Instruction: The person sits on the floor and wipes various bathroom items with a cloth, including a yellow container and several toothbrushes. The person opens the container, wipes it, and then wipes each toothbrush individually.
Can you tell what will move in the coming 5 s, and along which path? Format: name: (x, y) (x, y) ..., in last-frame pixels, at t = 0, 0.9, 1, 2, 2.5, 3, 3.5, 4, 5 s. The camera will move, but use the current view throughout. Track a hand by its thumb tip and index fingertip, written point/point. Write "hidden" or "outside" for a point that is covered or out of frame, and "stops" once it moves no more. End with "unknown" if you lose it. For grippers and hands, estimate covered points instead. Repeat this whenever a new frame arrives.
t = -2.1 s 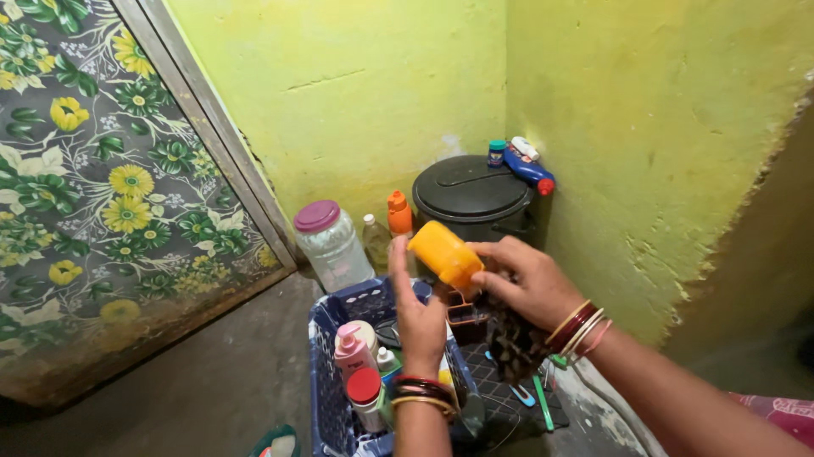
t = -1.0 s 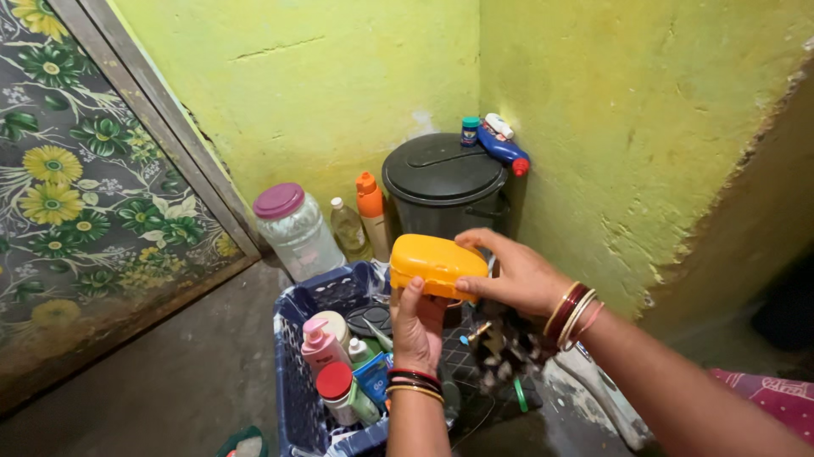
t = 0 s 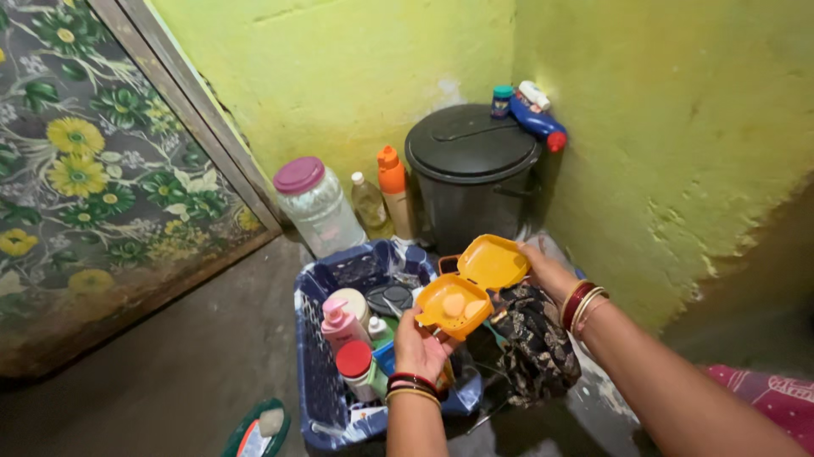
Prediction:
yellow plastic soap case: (468, 288) (452, 281) (451, 281) (400, 302) (413, 296) (417, 294) (415, 297) (471, 303) (470, 321)
black and beige patterned cloth: (535, 345) (471, 364) (471, 364) (471, 364) (471, 364) (471, 364) (471, 364) (486, 300) (446, 291)
left hand: (417, 303)/(436, 296) (409, 304)/(421, 289) (408, 304)/(419, 289) (352, 310)/(386, 280) (370, 302)/(403, 278) (416, 294)/(406, 275) (412, 297)/(407, 281) (448, 299)/(477, 285) (453, 285)/(482, 275)
right hand: (522, 239)/(519, 238) (501, 251)/(491, 263) (498, 255)/(489, 264) (437, 324)/(426, 285) (431, 337)/(438, 280) (435, 333)/(442, 276) (439, 339)/(441, 282) (524, 208)/(511, 197) (462, 278)/(451, 258)

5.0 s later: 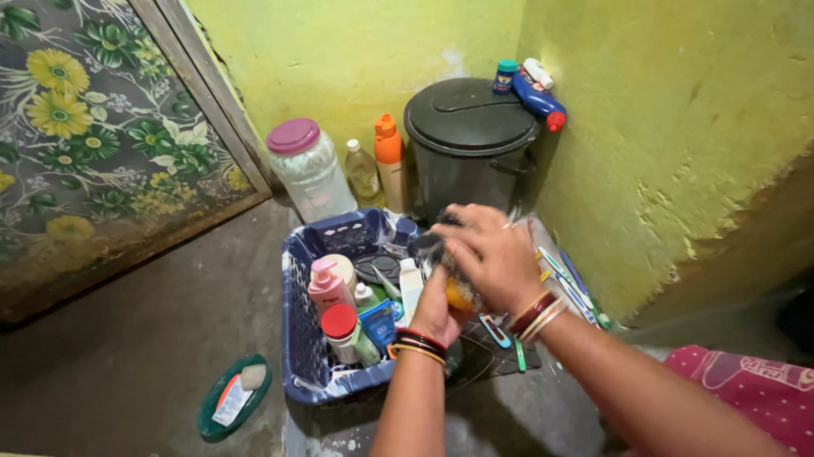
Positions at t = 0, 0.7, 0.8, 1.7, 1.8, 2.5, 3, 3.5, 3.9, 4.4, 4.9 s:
yellow plastic soap case: (458, 292) (457, 280) (491, 283) (515, 263) (508, 258) (500, 271) (499, 256) (431, 242) (454, 245) (499, 244) (442, 243)
black and beige patterned cloth: (439, 249) (453, 246) (487, 227) (535, 239) (528, 243) (528, 253) (546, 259) (486, 272) (480, 225) (521, 233) (447, 226)
left hand: (444, 256)/(472, 248) (450, 244)/(479, 238) (475, 250)/(503, 256) (508, 251)/(518, 232) (497, 244)/(504, 229) (489, 242)/(512, 245) (457, 225)/(468, 217) (408, 233)/(424, 224) (430, 225)/(441, 208) (487, 225)/(494, 216) (423, 221)/(447, 209)
right hand: (453, 246)/(443, 227) (460, 235)/(451, 213) (490, 210)/(491, 203) (532, 194)/(512, 197) (526, 207)/(508, 204) (510, 203)/(493, 208) (532, 197)/(518, 196) (457, 253)/(470, 204) (469, 230)/(461, 190) (529, 175)/(512, 156) (449, 242)/(435, 204)

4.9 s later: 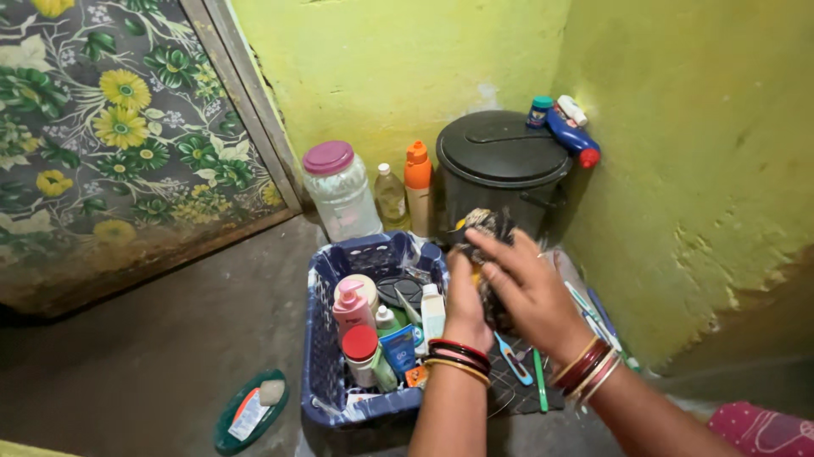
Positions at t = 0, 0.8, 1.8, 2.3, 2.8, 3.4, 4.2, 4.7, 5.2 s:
yellow plastic soap case: (474, 269) (487, 243) (484, 232) (483, 226) (514, 268) (499, 275) (456, 253) (534, 306) (453, 240)
black and beige patterned cloth: (488, 254) (481, 259) (498, 260) (481, 281) (557, 252) (532, 260) (497, 335) (556, 246) (473, 298)
left hand: (457, 246)/(481, 235) (452, 259)/(490, 248) (481, 252)/(509, 229) (443, 244)/(481, 231) (499, 246)/(522, 234) (474, 258)/(491, 248) (427, 249)/(454, 225) (510, 265)/(535, 250) (411, 256)/(455, 230)
right hand: (487, 270)/(475, 231) (472, 306)/(469, 264) (513, 284)/(504, 224) (494, 313)/(472, 270) (562, 235)/(558, 202) (541, 230)/(538, 222) (484, 308)/(489, 270) (562, 221)/(572, 174) (506, 317)/(482, 275)

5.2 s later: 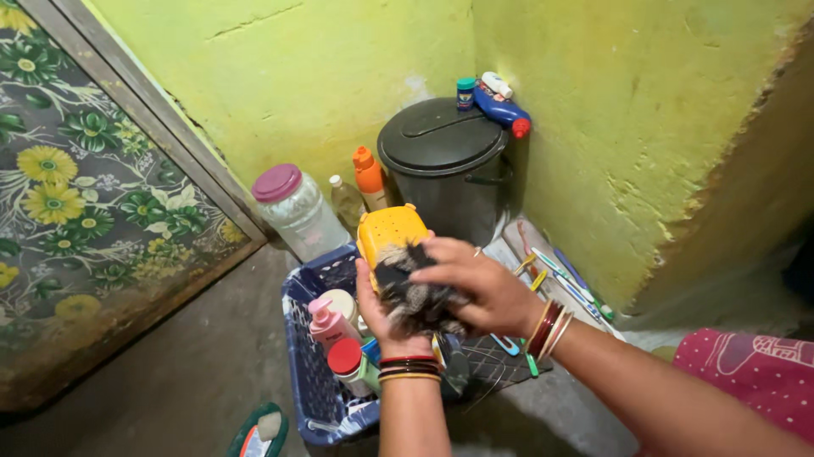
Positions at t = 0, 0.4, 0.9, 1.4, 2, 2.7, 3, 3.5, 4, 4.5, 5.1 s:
yellow plastic soap case: (392, 237) (424, 232) (483, 263) (402, 238) (415, 214) (383, 242) (389, 241) (398, 239) (448, 231) (474, 242) (429, 219)
black and beige patterned cloth: (417, 289) (474, 256) (506, 237) (404, 278) (415, 243) (414, 268) (452, 252) (432, 269) (477, 276) (510, 244) (455, 274)
left hand: (354, 262)/(393, 228) (385, 242)/(397, 221) (452, 248)/(477, 238) (360, 248)/(405, 231) (409, 235)/(435, 217) (355, 248)/(400, 223) (433, 245)/(462, 230) (366, 244)/(405, 215) (434, 244)/(463, 237) (436, 234)/(462, 226) (414, 234)/(428, 215)
right hand: (454, 300)/(420, 266) (473, 237)/(465, 199) (485, 197)/(476, 175) (437, 303)/(409, 294) (436, 266)/(425, 233) (432, 302)/(415, 253) (456, 241)/(438, 211) (447, 270)/(433, 222) (460, 238)/(449, 208) (499, 207)/(491, 185) (458, 246)/(445, 202)

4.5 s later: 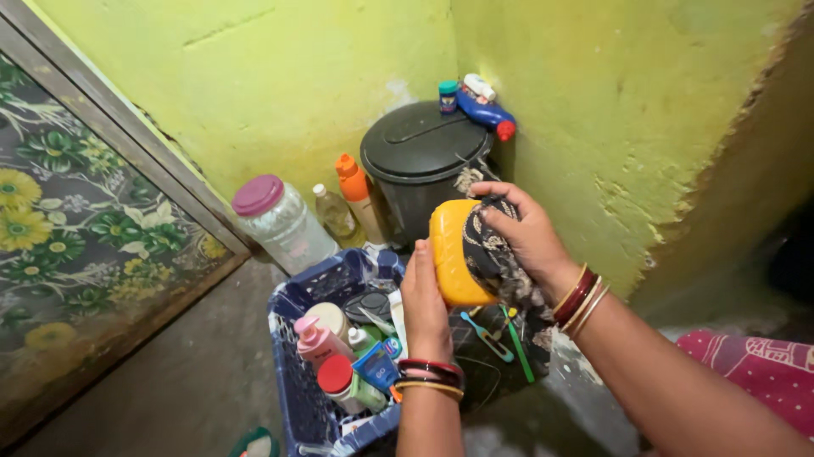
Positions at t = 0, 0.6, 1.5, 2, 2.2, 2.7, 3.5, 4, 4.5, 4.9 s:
yellow plastic soap case: (458, 253) (409, 232) (397, 244) (448, 278) (381, 279) (400, 289) (373, 288) (362, 301) (355, 299) (355, 299)
black and beige patterned cloth: (496, 251) (440, 285) (374, 313) (487, 268) (434, 333) (477, 365) stops
left hand: (418, 246)/(446, 235) (394, 247)/(410, 226) (404, 254)/(431, 223) (416, 259)/(442, 244) (355, 271)/(381, 252) (379, 288)/(383, 285) (447, 322)/(444, 317) (452, 317)/(448, 318) (454, 323)/(448, 321) (459, 327)/(451, 319)
right hand: (482, 215)/(474, 193) (440, 260)/(425, 214) (394, 341)/(357, 293) (471, 228)/(452, 198) (434, 300)/(410, 267) (425, 313)/(423, 271) (389, 285)/(397, 272) (384, 298)/(386, 285) (391, 296)/(386, 281) (442, 290)/(438, 284)

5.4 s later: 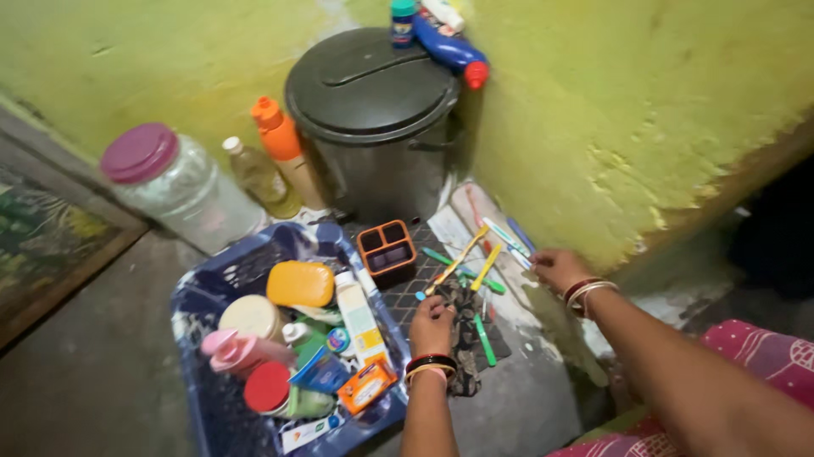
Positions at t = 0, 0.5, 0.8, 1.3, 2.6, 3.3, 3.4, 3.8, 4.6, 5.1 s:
black and beige patterned cloth: (460, 336) (460, 336) (460, 336) (460, 336) (440, 270) (588, 175) (614, 161) (667, 208) (539, 304) (395, 357)
white and green toothbrush: (506, 239) (506, 239) (517, 249) (494, 259) (404, 263) (542, 214) (556, 219) (576, 262) (447, 119) (281, 271)
left hand: (451, 309)/(440, 300) (473, 328)/(461, 318) (471, 324)/(457, 313) (469, 297)/(436, 261) (403, 284)/(419, 290) (538, 249)/(535, 234) (550, 247)/(557, 251) (549, 255)/(574, 283) (431, 306)/(455, 224) (260, 275)/(332, 292)
right hand: (532, 269)/(529, 263) (547, 288)/(544, 274) (539, 284)/(546, 281) (509, 264)/(514, 278) (448, 258)/(448, 252) (586, 116)/(564, 123) (612, 107)/(582, 118) (702, 79)/(612, 88) (481, 264)/(464, 229) (395, 374)/(396, 299)

